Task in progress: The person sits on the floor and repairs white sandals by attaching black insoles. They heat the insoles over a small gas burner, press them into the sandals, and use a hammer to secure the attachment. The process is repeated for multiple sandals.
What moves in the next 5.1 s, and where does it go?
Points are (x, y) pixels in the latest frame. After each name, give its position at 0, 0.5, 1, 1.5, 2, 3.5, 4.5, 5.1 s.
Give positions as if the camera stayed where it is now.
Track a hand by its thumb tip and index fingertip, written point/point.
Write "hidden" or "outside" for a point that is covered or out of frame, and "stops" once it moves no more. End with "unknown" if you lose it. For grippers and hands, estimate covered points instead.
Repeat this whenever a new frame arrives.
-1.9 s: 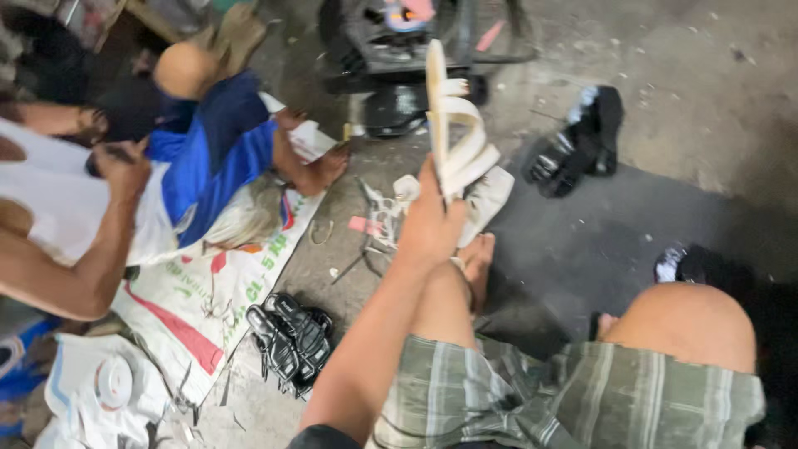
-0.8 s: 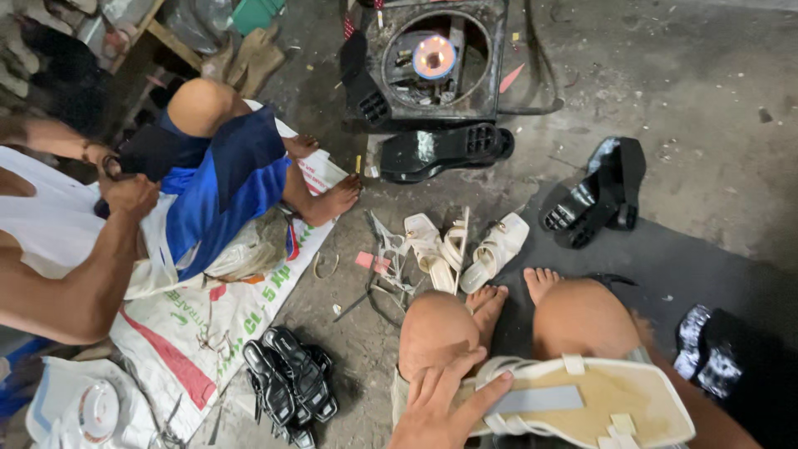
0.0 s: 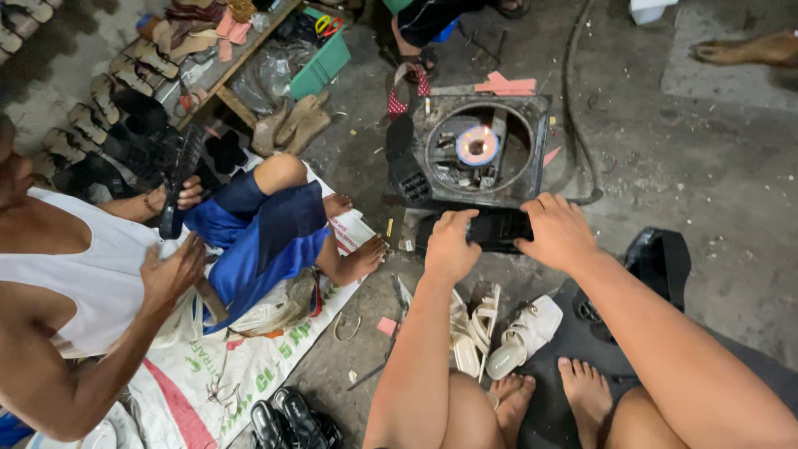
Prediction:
white strappy sandal: hidden hidden hidden hidden hidden outside (550, 428) (527, 180)
black sandal sole: (491, 228) (491, 226) (467, 184) (482, 150) (527, 195) (593, 214) outside outside
left hand: (475, 245)/(474, 213) (466, 233)/(470, 214) (450, 200)/(429, 170) (451, 205)/(433, 185) (489, 230)/(479, 205) (513, 254)/(520, 240) outside/(517, 422) (484, 380)/(477, 336)
right hand: (522, 244)/(528, 211) (513, 213)/(514, 192) (505, 209)/(514, 166) (500, 179)/(526, 145) (556, 211)/(550, 166) outside outside (531, 199)/(540, 176)

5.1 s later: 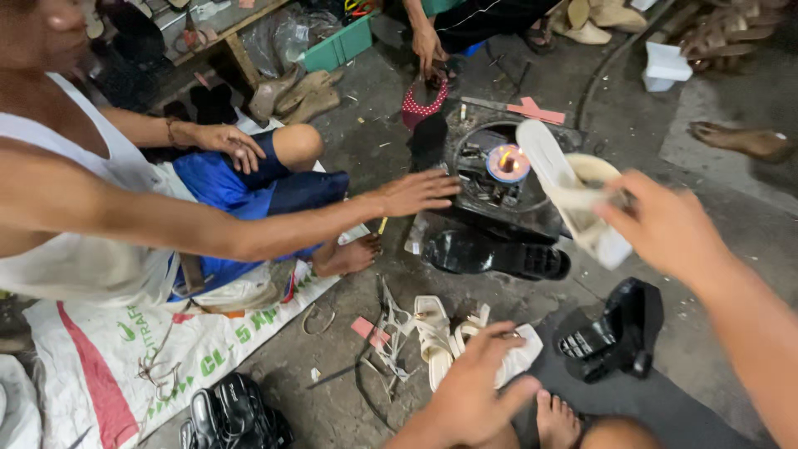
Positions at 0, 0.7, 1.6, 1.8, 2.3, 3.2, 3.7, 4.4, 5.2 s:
white strappy sandal: (574, 193) (491, 139) (560, 379) outside outside outside outside outside outside
black sandal sole: outside outside outside outside outside outside outside (678, 371) (782, 421)
left hand: (538, 388)/(529, 341) (550, 340)/(543, 316) (524, 355)/(512, 284) outside/(580, 384) outside outside outside (480, 446)/(482, 398) outside/(507, 401)
right hand: (598, 212)/(609, 192) (495, 140)/(497, 120) (617, 391)/(610, 367) outside outside outside outside (664, 405)/(667, 405) (766, 441)/(783, 425)

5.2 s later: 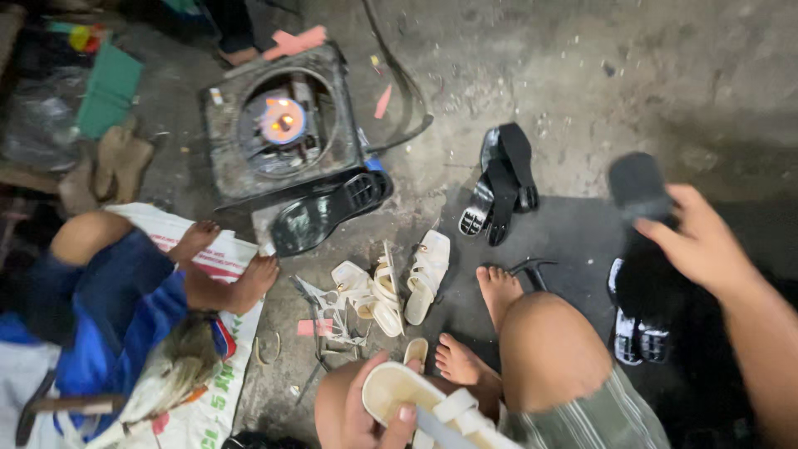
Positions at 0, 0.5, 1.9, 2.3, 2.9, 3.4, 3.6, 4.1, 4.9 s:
white strappy sandal: (436, 414) outside outside outside outside outside outside outside outside
black sandal sole: (642, 200) outside outside outside outside outside outside outside outside
left hand: (408, 405)/(383, 357) outside/(490, 439) outside outside outside outside outside outside outside
right hand: (641, 224)/(652, 198) outside/(601, 443) outside outside outside outside outside outside outside

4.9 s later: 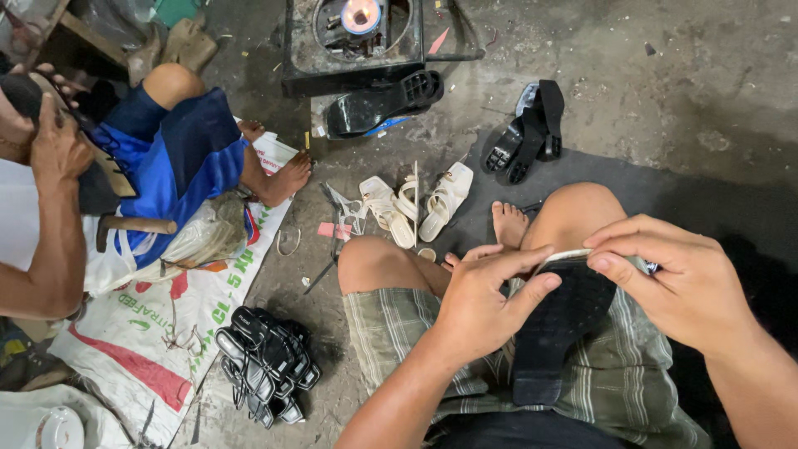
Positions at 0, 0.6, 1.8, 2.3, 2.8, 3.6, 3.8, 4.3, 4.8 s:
white strappy sandal: (555, 262) (554, 254) (480, 281) (503, 214) (492, 236) (546, 309) (556, 304) (545, 336) (546, 339)
black sandal sole: (557, 324) (542, 322) (496, 255) hidden hidden hidden hidden (542, 314) (531, 317)
left hand: (556, 284)/(551, 250) (529, 264)/(528, 252) (405, 210)/(404, 180) (507, 275)/(511, 274) (502, 266)/(505, 262) (476, 286)/(483, 268) (502, 284)/(499, 266) (504, 338)/(504, 289) (593, 336)/(582, 330)
right hand: (599, 259)/(595, 247) (596, 267)/(592, 253) (536, 329)/(546, 288) (530, 283)/(516, 267) (523, 283)/(514, 274) (593, 322)/(575, 316) (609, 305)/(608, 283) (603, 340)/(599, 301) (602, 348)/(597, 318)

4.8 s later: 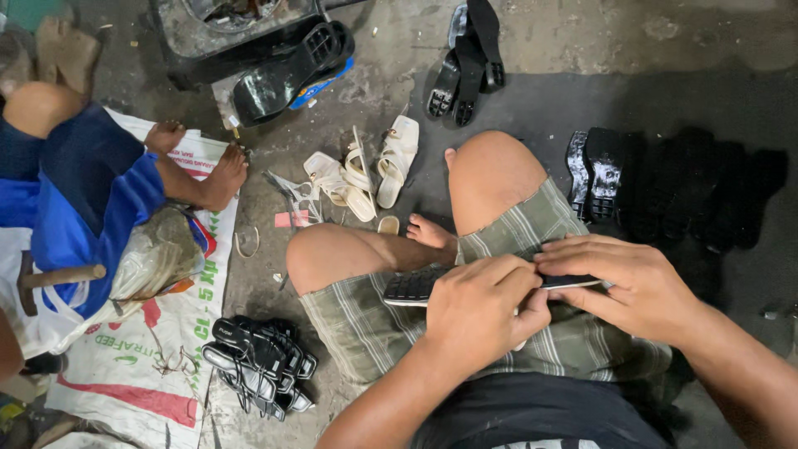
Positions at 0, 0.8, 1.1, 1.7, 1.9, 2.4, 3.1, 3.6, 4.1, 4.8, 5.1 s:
white strappy sandal: (499, 303) (495, 299) (567, 303) (542, 341) (516, 322) (508, 263) (500, 250) (445, 191) (442, 217) (398, 332) (409, 337)
black sandal sole: (480, 284) (514, 266) (600, 271) (525, 271) (508, 275) (493, 244) (482, 241) hidden hidden (403, 310) (424, 321)
left hand: (542, 292)/(529, 289) (519, 286)/(503, 269) (570, 302)/(551, 273) (498, 378)/(458, 329) (477, 377)/(435, 330) (440, 330)/(418, 292) (438, 295)/(417, 270) (462, 262)/(436, 233) (469, 263)/(466, 237) (336, 276)/(302, 239) (363, 277)/(357, 255)
right hand: (558, 296)/(548, 267) (580, 269)/(554, 242) (699, 291)/(664, 245) (532, 366)/(502, 317) (509, 353)/(475, 309) (476, 307)/(466, 278) (487, 322)/(483, 293) (487, 240)/(476, 215) (488, 250)/(478, 243) (456, 341)/(437, 296) (494, 246)/(480, 237)

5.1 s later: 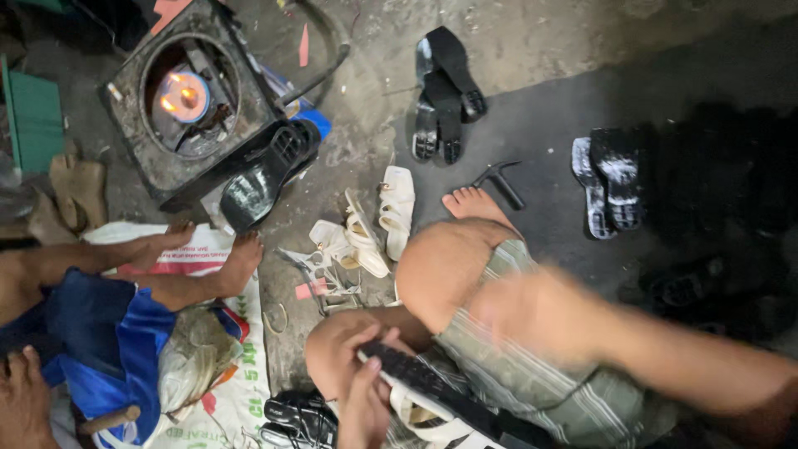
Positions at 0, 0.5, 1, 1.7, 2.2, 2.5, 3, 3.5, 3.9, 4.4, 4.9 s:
white strappy sandal: (436, 418) (416, 372) (465, 380) (476, 416) (470, 423) (466, 430) (469, 431) outside outside outside (455, 420)
black sandal sole: (449, 397) (427, 351) (490, 377) (495, 417) (486, 419) (480, 426) (494, 438) (473, 445) outside outside (478, 424)
black-handled hammer: (503, 185) (512, 182) (604, 156) outside (605, 447) outside (599, 438) (596, 437) (602, 447) (597, 395) (577, 380)
left hand: (376, 364)/(367, 335) (393, 337)/(378, 304) (432, 324)/(420, 285) outside/(450, 344) outside/(443, 359) outside/(452, 378) outside/(471, 402) outside/(420, 370) outside/(422, 358) outside/(433, 396) (480, 446)/(431, 359)
right hand: (500, 317)/(483, 306) (511, 190)/(526, 174) (573, 215)/(584, 166) outside/(561, 448) outside outside outside outside outside/(529, 447) outside/(536, 433) (531, 409)/(517, 394)

